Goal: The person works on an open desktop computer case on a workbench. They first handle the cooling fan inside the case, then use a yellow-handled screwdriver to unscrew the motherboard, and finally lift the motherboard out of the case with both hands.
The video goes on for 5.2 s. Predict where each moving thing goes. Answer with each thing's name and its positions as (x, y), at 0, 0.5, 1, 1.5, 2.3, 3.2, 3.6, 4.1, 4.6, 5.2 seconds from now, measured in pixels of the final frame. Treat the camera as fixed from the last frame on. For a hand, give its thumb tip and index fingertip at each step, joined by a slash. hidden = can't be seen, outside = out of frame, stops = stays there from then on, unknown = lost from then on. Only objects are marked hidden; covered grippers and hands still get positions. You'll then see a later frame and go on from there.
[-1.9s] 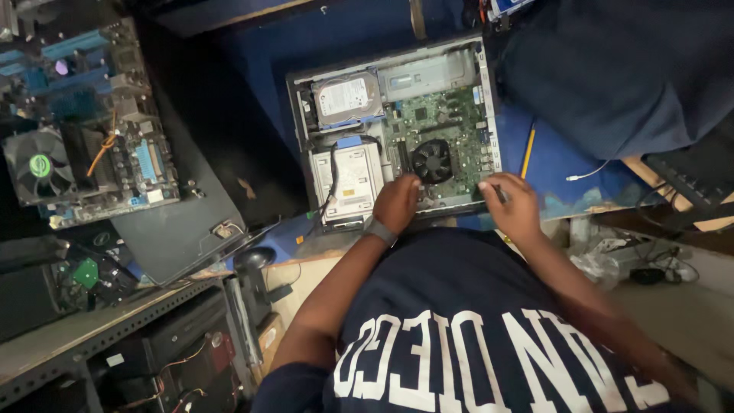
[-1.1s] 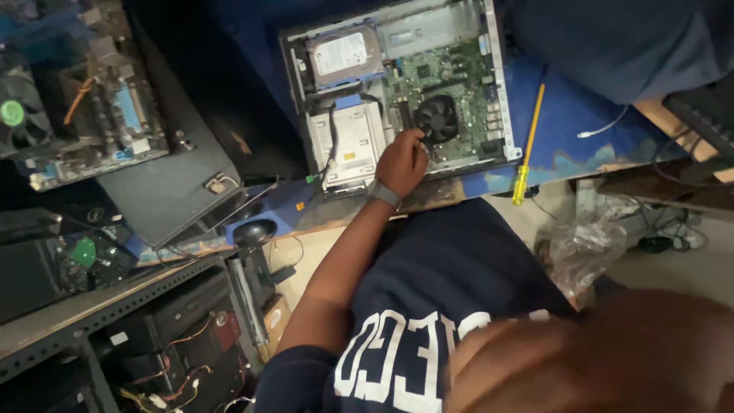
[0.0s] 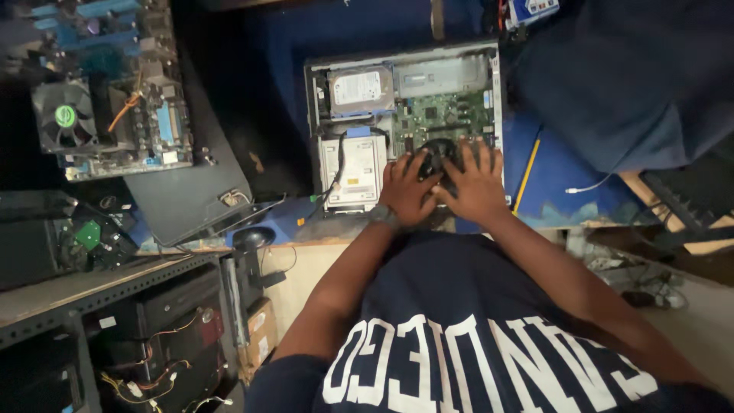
yellow-handled screwdriver: (524, 181) (524, 181) (524, 181) (541, 187) (605, 190) (503, 157) (499, 160) (483, 166) (478, 170) (472, 170)
left hand: (436, 199)/(440, 176) (435, 203)/(433, 172) (420, 179)/(421, 176) (418, 174)/(414, 179) (510, 190)/(530, 167) (471, 171)/(477, 163) (470, 171)/(474, 164) (463, 176)/(464, 170) (474, 182)/(479, 174) (475, 184)/(480, 168)
right hand: (438, 191)/(448, 156) (440, 193)/(456, 186) (524, 215)/(538, 222) (525, 219)/(545, 223) (654, 209)/(659, 175) (513, 162)/(512, 135) (510, 167)/(506, 140) (518, 165)/(494, 172) (496, 164)/(516, 179) (483, 167)/(506, 182)

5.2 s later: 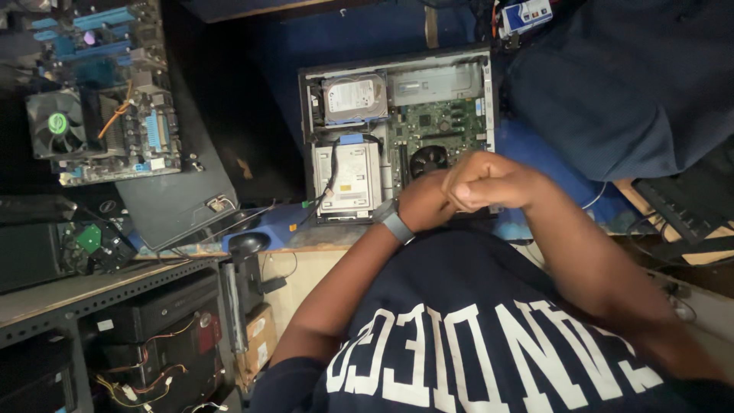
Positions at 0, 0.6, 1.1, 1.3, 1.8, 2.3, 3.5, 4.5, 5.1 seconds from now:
yellow-handled screwdriver: (455, 187) (461, 191) (472, 184) (473, 184) (462, 192) (461, 191) (464, 185) (456, 191) (460, 175)
right hand: (463, 184)/(487, 199) (472, 187)/(493, 204) (485, 167)/(486, 189) (482, 156)/(487, 186) (478, 179)/(500, 201) (473, 187)/(488, 202) (493, 207)/(462, 174) (464, 186)/(467, 201) (463, 179)/(457, 163)

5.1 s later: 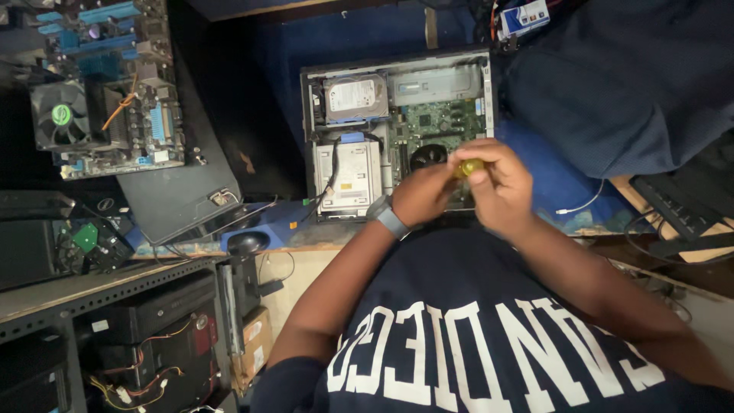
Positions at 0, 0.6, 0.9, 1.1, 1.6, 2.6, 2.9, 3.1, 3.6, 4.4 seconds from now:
yellow-handled screwdriver: (464, 170) (466, 172) (468, 186) (456, 177) (439, 173) (419, 188) (420, 179) (424, 188) (441, 197) (437, 186)
left hand: (458, 188)/(463, 171) (458, 189)/(466, 170) (450, 195)/(459, 179) (439, 197)/(440, 181) (427, 187)/(431, 173) (420, 200)/(426, 185) (419, 191)/(418, 183) (425, 196)/(424, 183) (433, 198)/(427, 183) (436, 198)/(441, 188)
right hand: (470, 172)/(463, 156) (466, 182)/(466, 150) (454, 193)/(455, 160) (447, 183)/(447, 147) (429, 185)/(425, 148) (416, 187)/(449, 192) (394, 189)/(408, 178) (411, 197)/(430, 194) (407, 205)/(428, 198) (432, 171)/(458, 194)

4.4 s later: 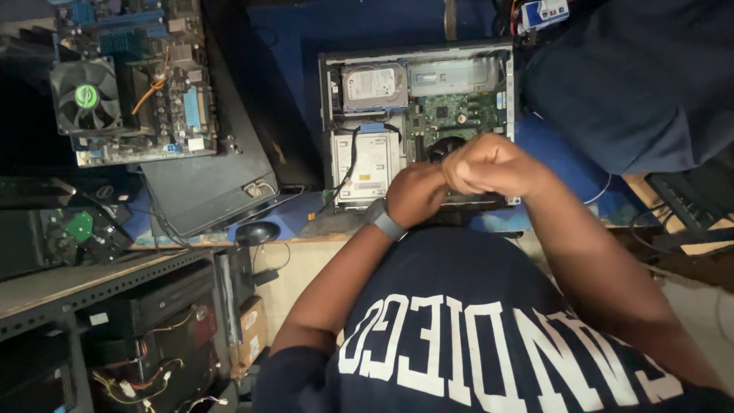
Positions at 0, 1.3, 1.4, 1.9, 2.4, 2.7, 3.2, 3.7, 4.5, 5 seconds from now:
yellow-handled screwdriver: (454, 176) (457, 168) (459, 166) (460, 157) (457, 159) (455, 163) (473, 166) (466, 165) (444, 156) (451, 169)
left hand: (447, 187)/(453, 176) (451, 175)/(449, 165) (451, 175)/(449, 161) (453, 173)/(453, 161) (448, 174)/(453, 160) (451, 177)/(452, 164) (451, 176)/(450, 160) (446, 174)/(446, 159) (438, 169)/(436, 159) (441, 174)/(441, 164)
right hand: (459, 161)/(481, 184) (453, 159)/(463, 162) (440, 177)/(459, 163) (454, 156)/(459, 161) (454, 152)/(462, 156) (456, 153)/(471, 169) (451, 173)/(469, 167) (459, 180)/(463, 171) (441, 159)/(448, 157) (457, 192)/(442, 153)

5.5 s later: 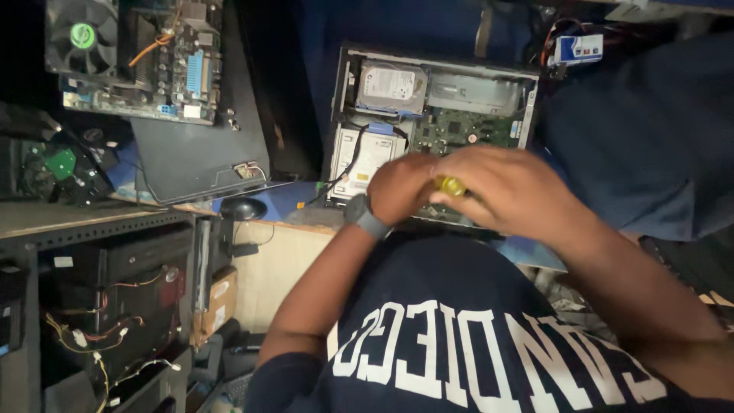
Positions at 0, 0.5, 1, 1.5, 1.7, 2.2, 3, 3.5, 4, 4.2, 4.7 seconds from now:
yellow-handled screwdriver: (447, 185) (475, 132) (478, 134) (488, 132) (477, 136) (460, 123) (452, 117) (462, 111) (455, 123) (449, 118) (445, 120)
left hand: (438, 185)/(446, 169) (461, 156)/(460, 149) (467, 160)/(467, 152) (473, 156)/(471, 146) (472, 154)/(469, 148) (455, 141)/(459, 129) (447, 143)/(446, 132) (450, 140)/(445, 134) (448, 139)/(451, 126) (443, 141)/(445, 125) (443, 134)/(444, 128)
right hand: (437, 204)/(437, 167) (468, 150)/(472, 99) (472, 147)/(473, 99) (476, 123)/(484, 117) (488, 108)/(486, 126) (455, 86)/(460, 109) (425, 107)/(442, 101) (448, 97)/(459, 95) (456, 79)/(469, 111) (423, 109)/(447, 102) (439, 80)/(444, 108)

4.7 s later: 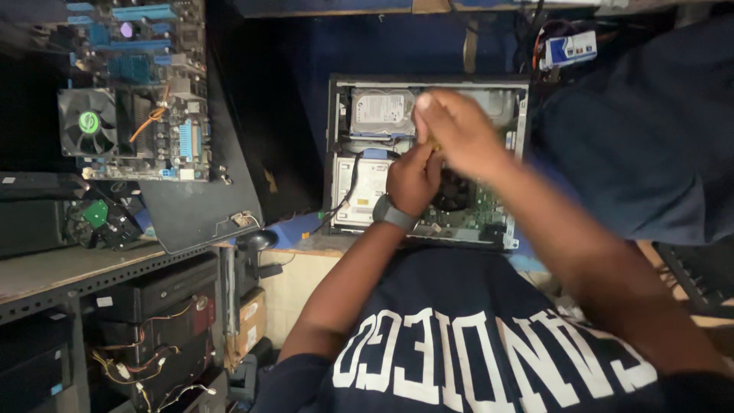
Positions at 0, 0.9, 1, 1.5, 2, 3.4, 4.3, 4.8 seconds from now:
yellow-handled screwdriver: (436, 142) (446, 153) (446, 157) (447, 160) (458, 148) (444, 143) (455, 141) (449, 143)
left hand: (439, 152)/(439, 146) (447, 173)/(448, 160) (444, 170)/(446, 159) (447, 175)/(450, 166) (454, 173)/(451, 161) (442, 161)/(441, 154) (456, 168)/(453, 154) (448, 161)/(444, 150)
right hand: (420, 110)/(430, 134) (420, 147)/(442, 156) (429, 142)/(456, 157) (433, 147)/(463, 164) (424, 151)/(447, 151) (447, 119)/(439, 140) (441, 138)/(449, 147) (435, 154)/(452, 137)

